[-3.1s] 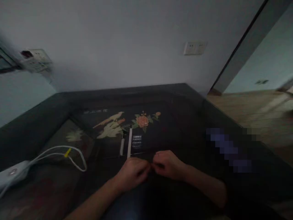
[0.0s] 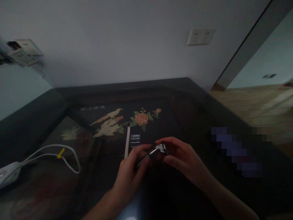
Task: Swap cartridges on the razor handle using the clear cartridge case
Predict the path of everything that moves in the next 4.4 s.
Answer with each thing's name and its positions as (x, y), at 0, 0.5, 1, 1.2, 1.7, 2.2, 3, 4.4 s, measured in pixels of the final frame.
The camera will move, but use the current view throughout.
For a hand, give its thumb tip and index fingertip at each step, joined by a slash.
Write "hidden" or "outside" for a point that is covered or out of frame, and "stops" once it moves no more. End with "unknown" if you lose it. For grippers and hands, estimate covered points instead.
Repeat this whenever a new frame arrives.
silver and black razor handle: (148, 156) (150, 159) (151, 158) (152, 157) (155, 156) (156, 157) (144, 150) (146, 169)
black razor cartridge with green strip: (164, 148) (166, 149) (165, 150) (165, 150) (166, 151) (169, 152) (168, 147) (156, 150)
left hand: (147, 158)/(150, 148) (150, 164)/(156, 149) (146, 163)/(155, 148) (146, 164)/(156, 149) (145, 164)/(155, 149) (144, 164)/(155, 150) (143, 150)/(146, 143) (147, 151)/(151, 154)
right hand: (161, 159)/(155, 145) (161, 157)/(157, 147) (160, 157)/(156, 148) (160, 158)/(157, 148) (159, 160)/(158, 145) (162, 162)/(161, 147) (162, 156)/(159, 142) (153, 159)/(152, 143)

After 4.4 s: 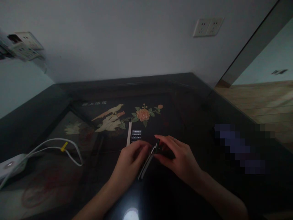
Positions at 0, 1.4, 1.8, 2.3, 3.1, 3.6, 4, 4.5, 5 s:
silver and black razor handle: (147, 164) (142, 168) stops
black razor cartridge with green strip: (157, 145) (155, 158) (157, 157) (161, 153) (165, 146) (176, 137) (172, 142) (178, 142) (185, 141)
white toothbrush with dark bristles: (129, 136) (129, 136) (129, 136) (129, 136) (128, 126) (164, 152) (164, 150) (163, 145) (160, 143)
left hand: (148, 146)/(152, 149) (152, 151)/(146, 162) (153, 152)/(148, 162) (127, 133)/(126, 133) (126, 134)/(126, 129) (149, 165)/(161, 147) (145, 162)/(161, 148) (143, 155)/(156, 143) (142, 154)/(155, 142)
right hand: (154, 154)/(153, 138) (156, 170)/(149, 154) (155, 160)/(152, 153) (159, 156)/(156, 151) (165, 147)/(161, 142) (181, 139)/(172, 131) (177, 144)/(166, 138) (178, 144)/(173, 139) (182, 142)/(178, 136)

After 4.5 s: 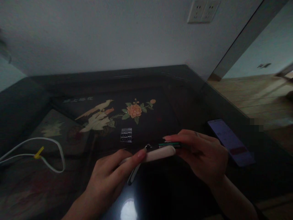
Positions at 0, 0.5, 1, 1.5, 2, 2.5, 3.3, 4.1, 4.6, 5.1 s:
black razor cartridge with green strip: (170, 145) (178, 143) (174, 144) (168, 135) (168, 134) (172, 135) stops
white toothbrush with dark bristles: (148, 156) (146, 151) (147, 152) (151, 157) (154, 160) (152, 156) (151, 155) (145, 151) (145, 151) (150, 155)
left hand: (129, 161)/(143, 149) (129, 160)/(142, 146) (131, 160)/(146, 146) (142, 171)/(151, 147) (145, 173)/(155, 149) (144, 171)/(152, 145) (142, 169)/(149, 143) (140, 165)/(144, 143) (144, 167)/(145, 144) (146, 168)/(148, 146)
right hand: (170, 147)/(163, 142) (174, 144)/(170, 138) (172, 145)/(165, 140) (172, 137)/(165, 132) (175, 139)/(166, 132) (176, 138)/(168, 129) stops

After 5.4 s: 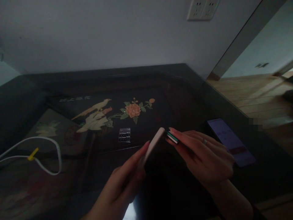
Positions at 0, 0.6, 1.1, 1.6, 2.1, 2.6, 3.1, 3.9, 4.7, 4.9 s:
black razor cartridge with green strip: (172, 137) (172, 138) (166, 134) (159, 145) (151, 156) (141, 170) (142, 176) (165, 143) stops
white toothbrush with dark bristles: (147, 155) (147, 154) (151, 162) (127, 156) (128, 159) (129, 162) (129, 164) (142, 163) (145, 167) (150, 173)
left hand: (143, 169)/(146, 145) (144, 167)/(146, 144) (146, 173)/(151, 149) (142, 161)/(143, 147) (145, 167)/(149, 154) (131, 179)/(147, 174) (135, 192)/(149, 175) (142, 169)/(144, 178) (149, 177)/(152, 189) (150, 178)/(153, 190)
right hand: (175, 139)/(168, 133) (175, 138)/(168, 133) (175, 139)/(165, 133) (161, 147)/(155, 142) (143, 166)/(138, 158) (149, 166)/(142, 160) (150, 175)/(143, 167) (170, 144)/(164, 143) (173, 144)/(167, 140) (174, 145)/(167, 140)

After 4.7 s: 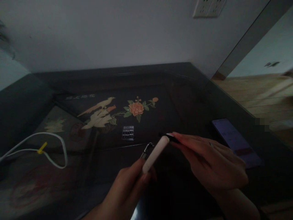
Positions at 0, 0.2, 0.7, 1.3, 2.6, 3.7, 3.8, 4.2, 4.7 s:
white toothbrush with dark bristles: (148, 164) (154, 170) (149, 164) (148, 162) (148, 163) (153, 168) (150, 166) stops

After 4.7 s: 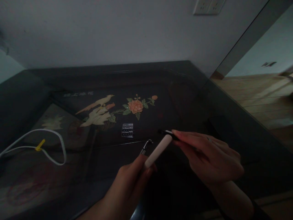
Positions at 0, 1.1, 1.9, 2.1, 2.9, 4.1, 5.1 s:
black razor cartridge with green strip: (168, 134) (148, 150) (137, 148) (135, 147) (129, 142) (130, 140) (125, 139)
white toothbrush with dark bristles: (150, 161) (144, 171) (142, 154) (146, 158) (153, 149) (156, 145) (159, 145)
left hand: (151, 169)/(155, 176) (137, 153)/(141, 160) (137, 148)/(137, 160) (140, 152)/(142, 161) (128, 145)/(133, 152) (126, 144)/(132, 152) (117, 145)/(125, 147)
right hand: (178, 137)/(170, 135) (155, 150)/(152, 151) (147, 164)/(147, 152) (142, 168)/(138, 155) (152, 151)/(149, 156) (159, 148)/(149, 140) (160, 151)/(149, 138)

